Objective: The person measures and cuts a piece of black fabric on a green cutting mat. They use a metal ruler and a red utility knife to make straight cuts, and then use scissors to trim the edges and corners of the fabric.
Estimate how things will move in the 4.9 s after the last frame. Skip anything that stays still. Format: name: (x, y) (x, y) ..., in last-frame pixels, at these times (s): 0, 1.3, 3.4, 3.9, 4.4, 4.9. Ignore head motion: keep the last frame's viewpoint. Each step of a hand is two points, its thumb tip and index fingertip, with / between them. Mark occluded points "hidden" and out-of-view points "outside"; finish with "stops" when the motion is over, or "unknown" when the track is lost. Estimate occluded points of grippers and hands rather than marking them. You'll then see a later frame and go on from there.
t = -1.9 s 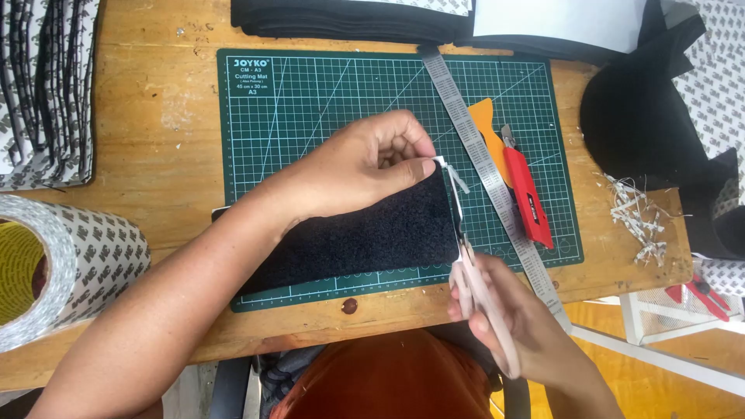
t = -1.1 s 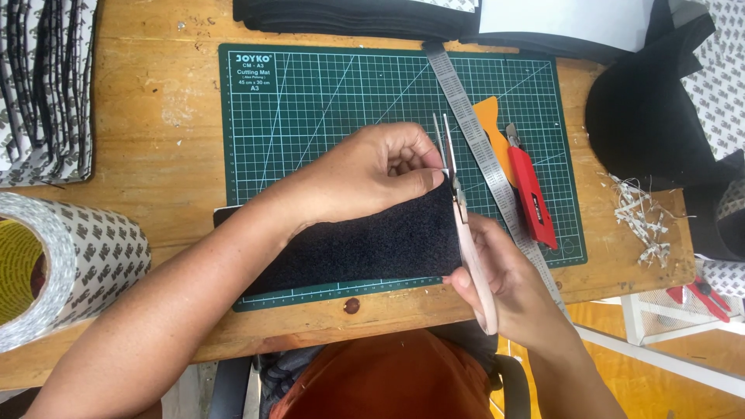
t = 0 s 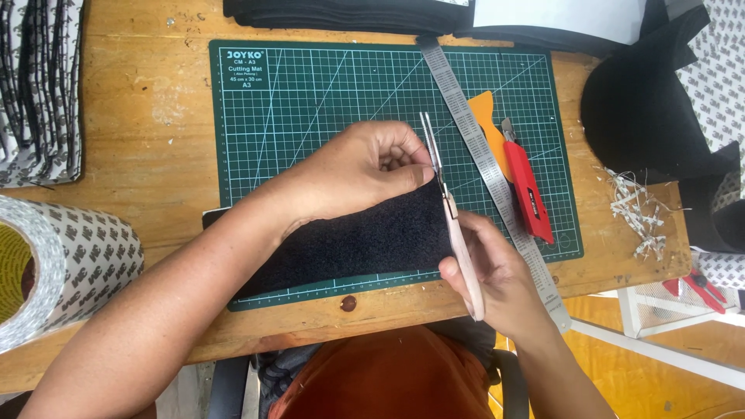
black fabric piece: (343, 240) (333, 245) (376, 228) (376, 228) (330, 227) (363, 195)
pale pink scissors: (448, 203) (478, 211) (550, 133) stops
short white backing strip: hidden (459, 187) hidden (626, 216) hidden hidden
left hand: (430, 176)/(430, 174) (447, 200)/(460, 193) (443, 159)/(445, 155) (415, 183)/(400, 174) (396, 242)/(383, 177) (382, 278)/(417, 256)
right hand: (442, 263)/(445, 216) (530, 272)/(444, 225) (685, 244)/(675, 233) (629, 231)/(633, 221) (659, 249)/(657, 254) (539, 284)/(537, 263)

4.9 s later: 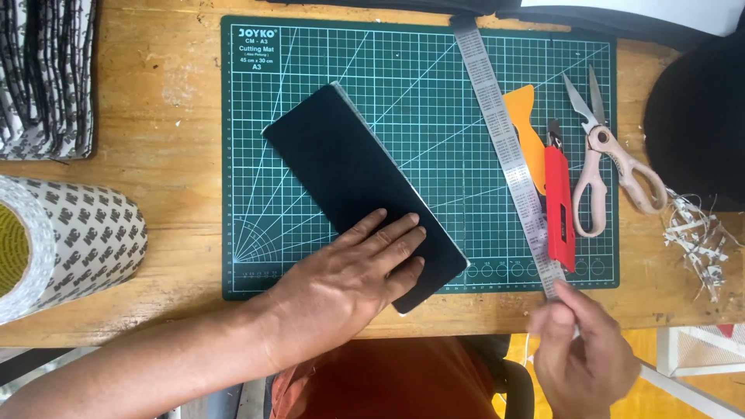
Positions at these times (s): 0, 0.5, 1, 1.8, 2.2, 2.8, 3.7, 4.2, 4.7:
black fabric piece: (365, 194) (376, 180) (379, 185) (398, 183) (405, 185) (412, 183) (460, 185) (473, 182) (471, 179)
metal ruler: (520, 189) (520, 189) (521, 192) (488, 213) (428, 216) (428, 219) (474, 223) (477, 218) (477, 215)
left hand: (380, 283)/(421, 264) (381, 274)/(399, 261) (390, 235)/(393, 164) (418, 222)/(409, 159) (400, 176)/(420, 147) (436, 196)/(429, 134) (480, 198)/(479, 138) (490, 196)/(485, 119) (488, 196)/(483, 118)
right hand: (556, 314)/(559, 288) (438, 377)/(438, 358) (539, 343)/(570, 307) (495, 368)/(525, 312) (437, 358)/(457, 299) (432, 354)/(449, 301) (467, 354)/(485, 306) (471, 352)/(487, 304) (472, 351)/(488, 303)

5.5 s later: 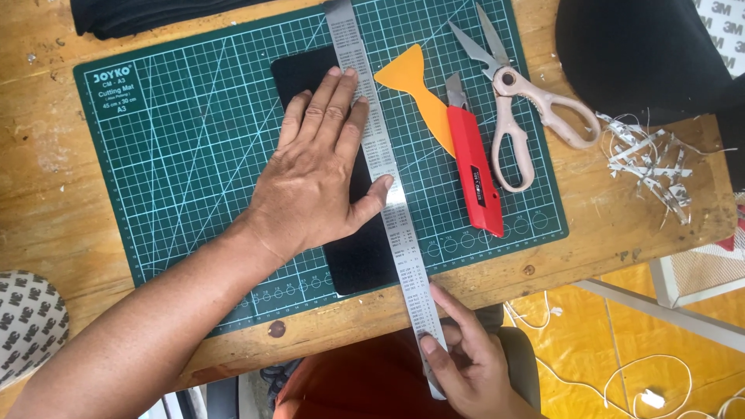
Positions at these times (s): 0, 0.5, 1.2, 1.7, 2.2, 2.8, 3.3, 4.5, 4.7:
red utility knife: (474, 163) (474, 163) (474, 163) (474, 163) (474, 163) (474, 163) (490, 142) (401, 100) (396, 98)
left hand: (392, 180)/(364, 98) (392, 179)/(366, 97) (396, 181)/(366, 97) (394, 178)/(370, 100) (399, 209)/(373, 102) (405, 211)/(378, 101) stops
right hand: (426, 343)/(437, 287) (424, 344)/(433, 288) (425, 346)/(423, 295) (425, 346)/(425, 294) (424, 346)/(425, 295) (480, 236)/(521, 176) (498, 181)/(513, 135) (394, 123)/(408, 61) (390, 124)/(402, 61)

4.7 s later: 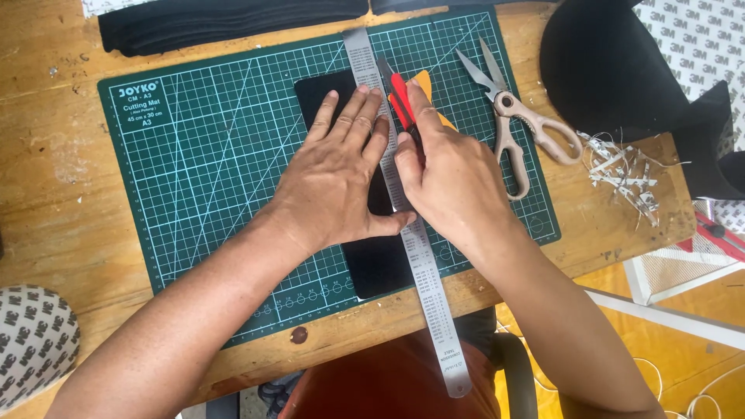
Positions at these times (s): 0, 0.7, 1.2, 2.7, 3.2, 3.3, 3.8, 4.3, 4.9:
red utility knife: (407, 116) (400, 113) (396, 111) (419, 193) (429, 226) (430, 232) (440, 266) (446, 289) (453, 317)
right hand: (405, 139)/(414, 85) (395, 136)/(398, 79) (392, 145)/(395, 84) (418, 237)/(420, 170) (428, 273)/(430, 208) (428, 279)/(431, 213) (435, 320)/(442, 252) (442, 348)/(446, 283) (444, 376)/(455, 314)

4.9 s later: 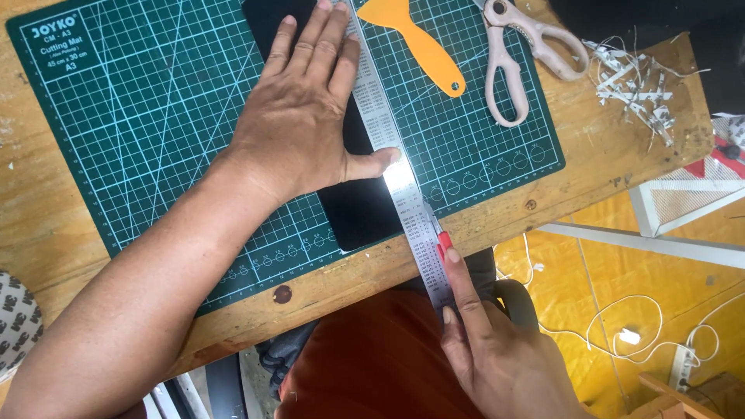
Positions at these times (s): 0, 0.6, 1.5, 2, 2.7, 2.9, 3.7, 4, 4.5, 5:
metal ruler: (389, 142) (388, 143) (354, 149) stops
red utility knife: (452, 262) (462, 293) (528, 184) (493, 134) (434, 132) stops
long thin white backing strip: hidden hidden hidden outside outside (424, 16) (643, 93) (634, 89) (643, 80) hidden
left hand: (398, 159)/(357, 31) (395, 158)/(357, 31) (388, 124)/(377, 24) outside (385, 28)/(407, 0) (414, 72)/(438, 51) (380, 41)/(397, 33) outside/(303, 7) (286, 140)/(291, 122) (287, 145)/(285, 121)
right hand: (446, 323)/(453, 258) (457, 350)/(464, 282) (525, 231)/(541, 164) (492, 174)/(502, 142) (434, 70)/(422, 74) (469, 71)/(452, 33) (670, 89)/(670, 83) (662, 82)/(653, 84) (679, 67)/(672, 83) (683, 67)/(678, 73)

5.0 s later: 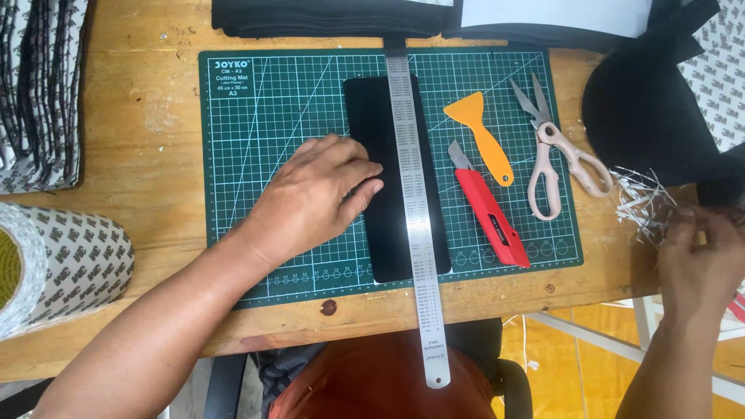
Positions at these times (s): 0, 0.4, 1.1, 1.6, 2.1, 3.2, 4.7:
black fabric piece: (395, 178) (393, 176) (388, 177) (342, 185) (317, 192) (282, 191) (275, 214)
metal ruler: (416, 207) (416, 207) (428, 204) (464, 192) (447, 191) (451, 184) (451, 184)
left hand: (378, 189)/(379, 171) (388, 211)/(390, 179) (377, 217)/(379, 171) (361, 199)/(351, 143) (359, 220)/(356, 176) (360, 248)/(361, 205) (368, 188)/(369, 180)
right hand: (689, 209)/(685, 213) (700, 217)/(728, 212) (455, 341)/(465, 291) (529, 308)/(537, 279) (540, 294)/(553, 269) (425, 268)/(447, 224) (556, 189)/(572, 163)

